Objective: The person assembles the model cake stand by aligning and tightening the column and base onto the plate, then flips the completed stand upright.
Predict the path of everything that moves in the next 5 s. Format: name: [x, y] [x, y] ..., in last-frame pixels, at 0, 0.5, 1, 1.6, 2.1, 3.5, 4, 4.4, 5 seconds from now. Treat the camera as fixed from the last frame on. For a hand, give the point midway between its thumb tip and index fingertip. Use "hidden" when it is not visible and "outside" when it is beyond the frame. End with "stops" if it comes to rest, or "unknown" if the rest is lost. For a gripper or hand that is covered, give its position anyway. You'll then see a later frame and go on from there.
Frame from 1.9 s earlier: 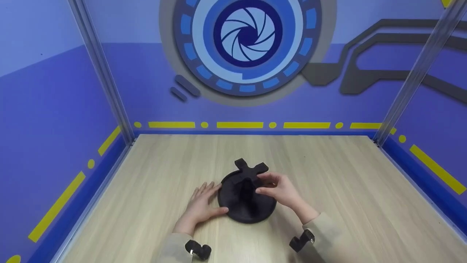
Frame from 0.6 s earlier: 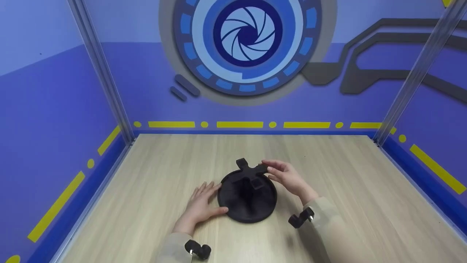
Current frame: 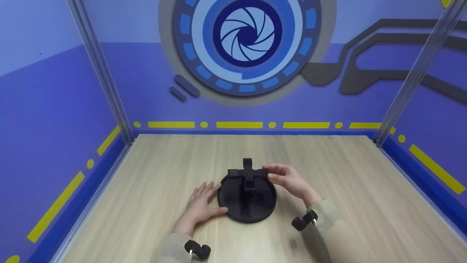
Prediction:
right hand: [267, 174] [266, 179] [263, 183] [260, 186] [272, 170] [267, 175] [266, 180] [264, 183] [260, 186]

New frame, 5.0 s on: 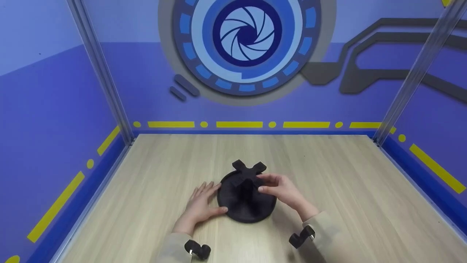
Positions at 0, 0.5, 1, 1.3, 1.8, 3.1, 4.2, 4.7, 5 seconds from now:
right hand: [260, 185] [263, 183] [270, 166] [265, 167] [268, 174] [259, 186] [270, 166] [266, 167] [266, 169]

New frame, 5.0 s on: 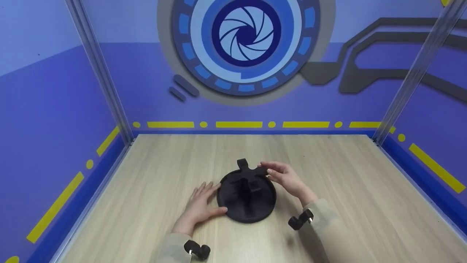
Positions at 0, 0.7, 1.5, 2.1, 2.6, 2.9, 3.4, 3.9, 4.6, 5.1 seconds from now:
right hand: [266, 169] [265, 177] [263, 183] [262, 184] [261, 184] [261, 184] [275, 188] [274, 200] stops

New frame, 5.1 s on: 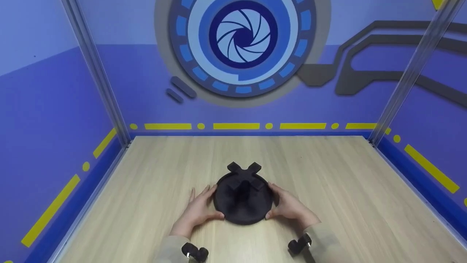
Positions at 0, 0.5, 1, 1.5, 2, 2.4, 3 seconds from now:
black cross-shaped stand base with column: [244, 175] [245, 156] [245, 150] [243, 147] hidden hidden hidden
round black cake stand plate: [244, 198] [246, 187] [245, 183] [245, 177] [247, 172] [246, 176] [245, 178]
left hand: [223, 202] [224, 192] [219, 183] [220, 181] stops
right hand: [269, 200] [274, 187] [274, 185] [277, 180] stops

